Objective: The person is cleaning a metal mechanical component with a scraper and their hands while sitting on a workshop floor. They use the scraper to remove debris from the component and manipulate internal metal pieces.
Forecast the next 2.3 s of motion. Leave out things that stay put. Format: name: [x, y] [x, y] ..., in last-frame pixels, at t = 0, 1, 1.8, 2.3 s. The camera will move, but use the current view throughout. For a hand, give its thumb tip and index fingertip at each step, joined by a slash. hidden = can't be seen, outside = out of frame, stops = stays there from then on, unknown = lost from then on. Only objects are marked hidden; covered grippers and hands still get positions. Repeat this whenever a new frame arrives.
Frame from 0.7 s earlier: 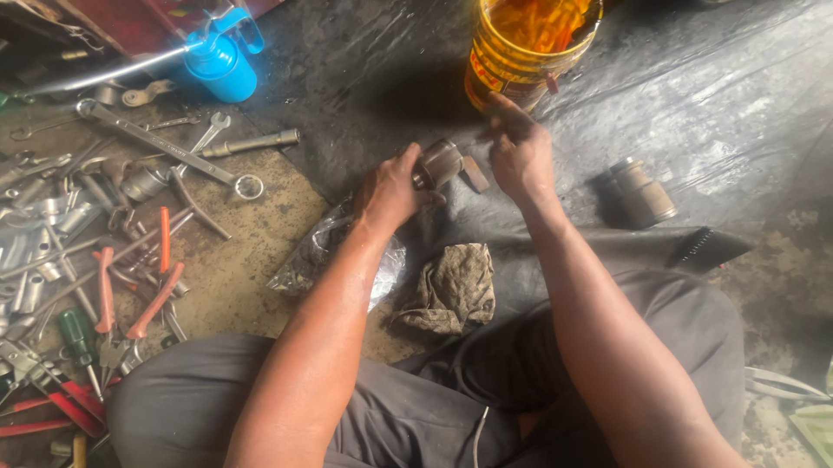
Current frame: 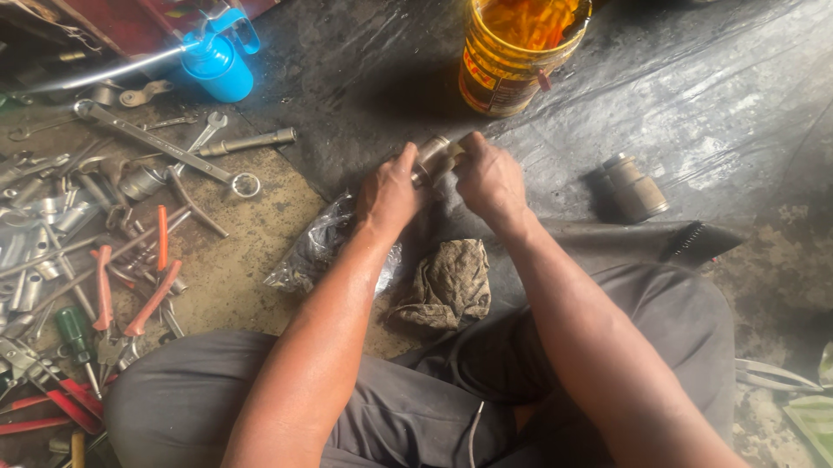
dark flat scraper: [461, 147] [450, 165] [440, 163] [445, 159]
right hand: [462, 161]/[459, 141] [445, 179]/[441, 175] [437, 161]/[443, 156] [436, 166]/[432, 163]

